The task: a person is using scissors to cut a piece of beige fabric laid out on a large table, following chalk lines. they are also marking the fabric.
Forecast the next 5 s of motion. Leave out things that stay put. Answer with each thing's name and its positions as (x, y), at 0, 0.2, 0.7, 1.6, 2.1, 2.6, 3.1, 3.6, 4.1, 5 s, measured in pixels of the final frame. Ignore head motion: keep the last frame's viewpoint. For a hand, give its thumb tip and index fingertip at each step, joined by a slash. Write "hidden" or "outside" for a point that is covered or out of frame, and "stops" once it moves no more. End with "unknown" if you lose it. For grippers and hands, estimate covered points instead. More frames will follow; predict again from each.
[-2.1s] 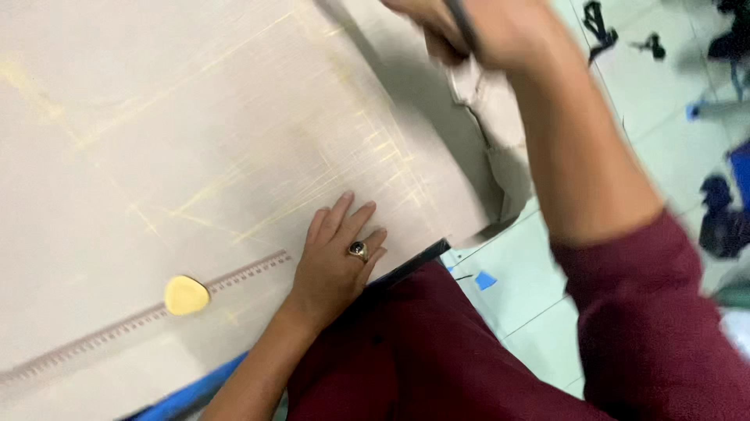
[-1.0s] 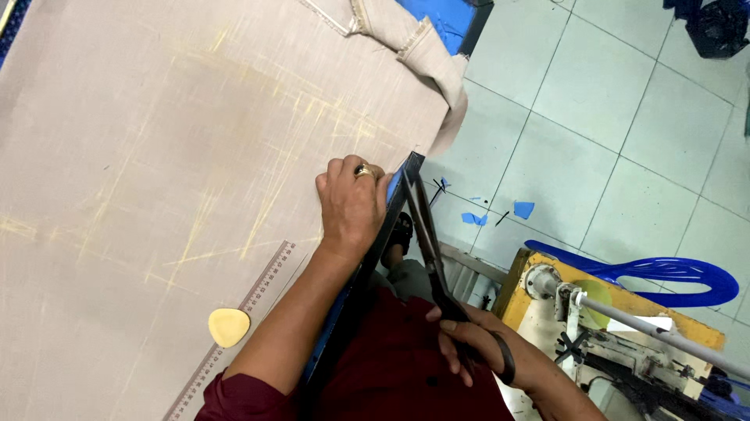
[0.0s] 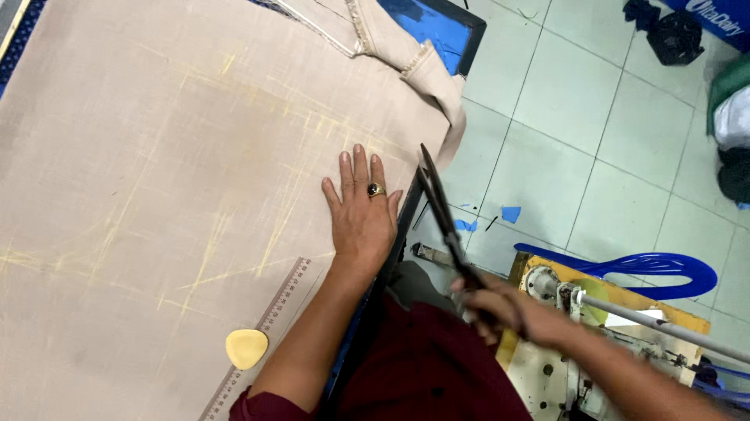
large black tailor's scissors: (454, 243) (493, 219) (479, 167) (481, 172) (467, 177) (466, 179) (466, 177) (448, 169) (420, 153) (357, 119)
left hand: (399, 192)/(375, 157) (398, 193)/(374, 157) (443, 208)/(433, 233) (450, 182)/(442, 198) (415, 170)/(405, 160) (411, 170)/(412, 169) (409, 165)/(413, 168) (407, 167)/(412, 168) (407, 171)/(409, 173) (407, 180)/(404, 174)
right hand: (459, 292)/(455, 296) (525, 271)/(505, 265) (533, 194)/(514, 200) (529, 201)/(523, 210) (507, 212)/(508, 216) (507, 213)/(506, 215) (512, 211)/(510, 216) (489, 202)/(494, 206) (452, 184)/(464, 189) (402, 153)/(407, 160)

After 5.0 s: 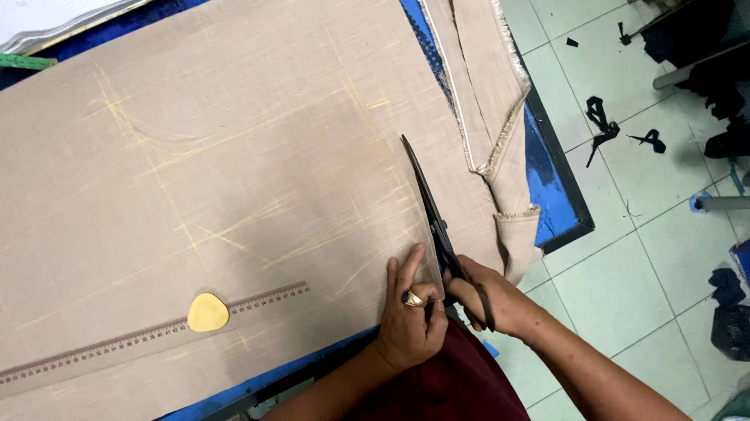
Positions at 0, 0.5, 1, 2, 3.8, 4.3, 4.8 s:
large black tailor's scissors: (438, 228) (427, 199) (416, 171) (433, 172) outside (545, 199) (495, 206)
left hand: (435, 304)/(436, 299) (436, 306)/(437, 302) (437, 305)/(439, 300) (438, 303)/(438, 301) (443, 316)/(443, 324) (446, 288)/(438, 288) (444, 292)/(440, 292)
right hand: (449, 284)/(449, 291) (436, 257)/(442, 263) (426, 223)/(434, 234) (448, 228)/(456, 229) (475, 25)/(462, 30) (604, 196)/(600, 200) (552, 203)/(542, 203)

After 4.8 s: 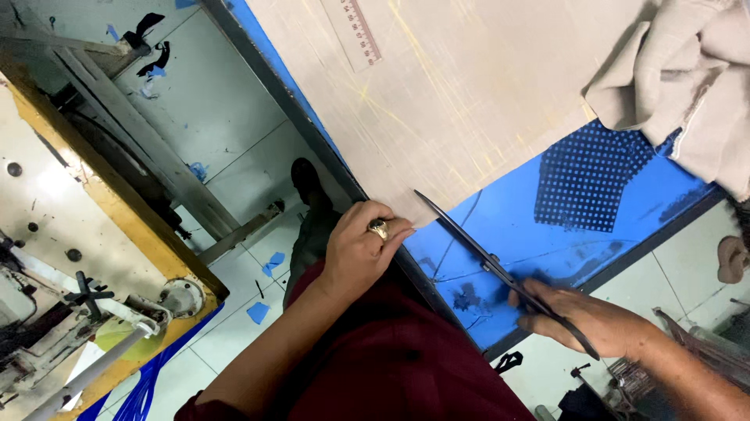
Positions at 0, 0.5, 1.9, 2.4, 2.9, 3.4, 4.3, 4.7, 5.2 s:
large black tailor's scissors: (495, 267) (492, 263) (446, 221) (419, 190) (392, 153) (365, 114) (330, 62) (309, 40) (295, 3)
left hand: (412, 225)/(409, 221) (411, 225)/(407, 224) (411, 223)/(395, 226) (373, 169)/(358, 157) (371, 171)/(352, 153) (355, 166)/(352, 156) (326, 184)/(332, 183) (312, 184)/(322, 185) outside
right hand: (521, 320)/(509, 313) (519, 314)/(520, 318) (472, 279)/(471, 284) (441, 252)/(436, 250) (410, 221)/(418, 222) (375, 173)/(390, 204) (345, 133)/(340, 138) (329, 107)/(329, 116) (296, 76)/(308, 86)

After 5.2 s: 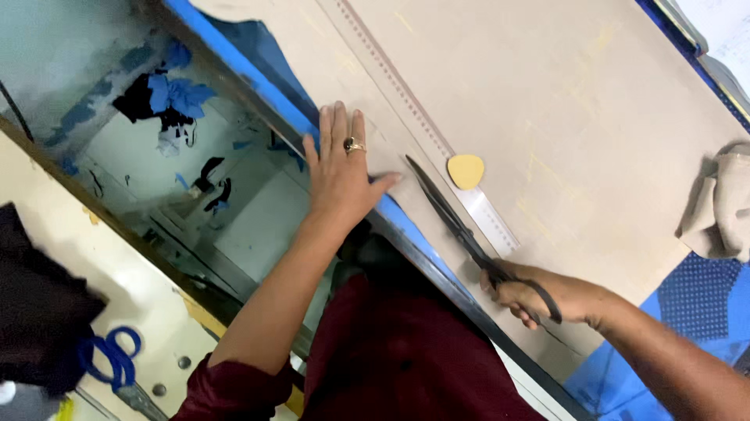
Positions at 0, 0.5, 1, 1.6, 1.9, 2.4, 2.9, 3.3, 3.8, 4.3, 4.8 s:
large black tailor's scissors: (466, 237) (464, 233) (439, 201) (418, 169) (400, 147) (381, 121) (358, 90) (354, 81) (324, 45) (306, 24) outside
left hand: (397, 180)/(359, 121) (408, 192)/(351, 114) (408, 191)/(350, 110) (405, 180)/(344, 101) (375, 141)/(344, 108) (357, 121)/(341, 115) (347, 124)/(336, 116) (346, 133)/(335, 126) (340, 142)/(335, 137) (300, 83)/(300, 79) outside
right hand: (484, 296)/(497, 304) (498, 281)/(498, 288) (469, 248)/(464, 253) (446, 214)/(450, 220) (423, 194)/(428, 199) (401, 165)/(399, 175) (374, 134)/(378, 144) (375, 118)/(381, 126) (343, 81)/(351, 91) (323, 54)/(331, 70) (284, 25)/(300, 34)

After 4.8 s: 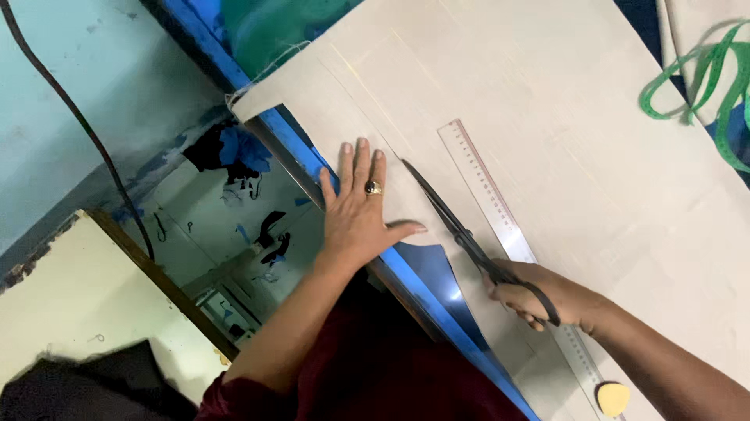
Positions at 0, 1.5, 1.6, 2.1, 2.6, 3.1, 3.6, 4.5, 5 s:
large black tailor's scissors: (465, 239) (426, 176) (416, 167) (399, 138) (387, 118) (374, 107) (379, 120) (622, 394) (573, 329)
long beige fabric strip: hidden hidden hidden hidden hidden hidden (402, 205) (495, 326) outside
left hand: (424, 230)/(380, 152) (370, 158)/(315, 77) (371, 158)/(314, 77) (372, 158)/(314, 77) (372, 159)/(314, 75) (367, 162)/(313, 76) (358, 162)/(321, 96) (493, 323)/(475, 317) outside
right hand: (481, 294)/(496, 304) (443, 225)/(437, 228) (434, 216)/(424, 215) (421, 187)/(416, 192) (406, 160)/(416, 171) (390, 145)/(409, 160) (388, 163)/(405, 179) (587, 418)/(580, 391) (517, 358)/(513, 334)

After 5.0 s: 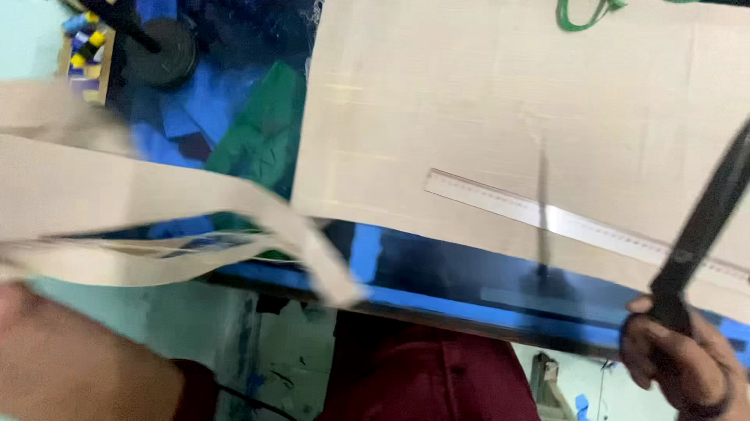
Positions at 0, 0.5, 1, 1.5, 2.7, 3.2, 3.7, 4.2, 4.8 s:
large black tailor's scissors: (682, 267) (415, 272) (397, 304) (306, 322) (287, 273) (287, 271) (285, 234) (295, 204) (290, 171)
long beige fabric strip: (129, 199) (172, 166) (199, 146) stops
right hand: (652, 329)/(630, 305) (399, 333)/(395, 323) (385, 367)/(376, 354) (285, 381)/(297, 378) (252, 310)/(259, 306) (257, 313)/(260, 326) (258, 281)/(255, 287) (262, 248)/(267, 253) (260, 211)/(257, 229)

